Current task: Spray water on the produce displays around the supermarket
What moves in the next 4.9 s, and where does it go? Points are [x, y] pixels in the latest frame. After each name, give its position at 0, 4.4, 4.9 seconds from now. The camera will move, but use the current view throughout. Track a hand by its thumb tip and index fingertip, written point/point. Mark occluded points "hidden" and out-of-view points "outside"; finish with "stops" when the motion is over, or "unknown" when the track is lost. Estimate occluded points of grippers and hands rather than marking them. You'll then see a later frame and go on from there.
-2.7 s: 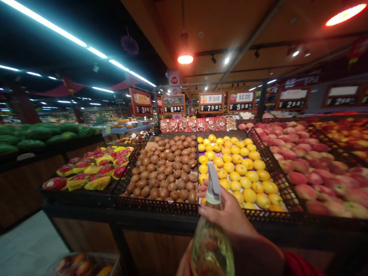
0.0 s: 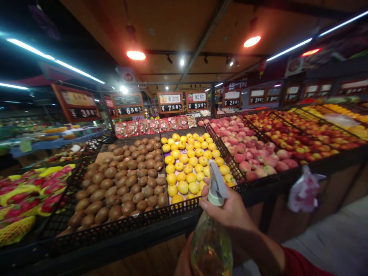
clear spray bottle with grey trigger: [212, 232] [344, 167] [327, 158]
right hand: [201, 201]/[204, 194] [328, 164]/[326, 159] [317, 154]/[314, 152]

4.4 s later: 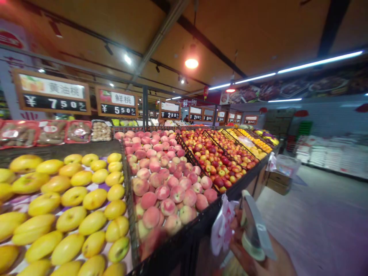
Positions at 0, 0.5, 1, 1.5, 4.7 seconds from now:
clear spray bottle with grey trigger: [251, 247] [235, 209] [245, 193] [239, 195] [227, 215]
right hand: [233, 241]/[232, 222] [226, 202]/[224, 196] [234, 177]/[230, 173] [234, 174]/[230, 170] [225, 198]/[223, 192]

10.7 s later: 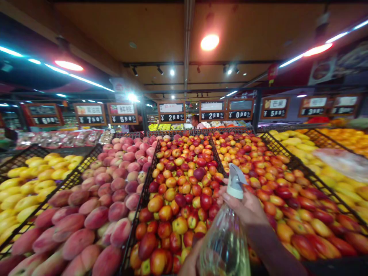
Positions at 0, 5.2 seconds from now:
clear spray bottle with grey trigger: [226, 232] outside
right hand: [223, 190]/[223, 183] outside

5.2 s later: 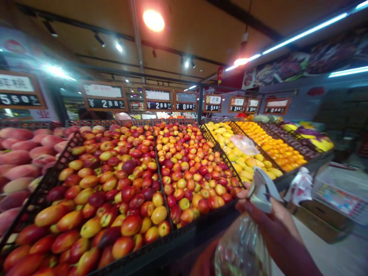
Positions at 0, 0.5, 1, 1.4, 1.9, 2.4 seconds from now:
clear spray bottle with grey trigger: [248, 234] [219, 190] [220, 179] [240, 170] [240, 168] [222, 171]
right hand: [241, 198]/[240, 194] [217, 171]/[218, 168] [218, 159]/[216, 160] [234, 148]/[230, 148] [235, 146]/[229, 144] [217, 148]/[214, 149]

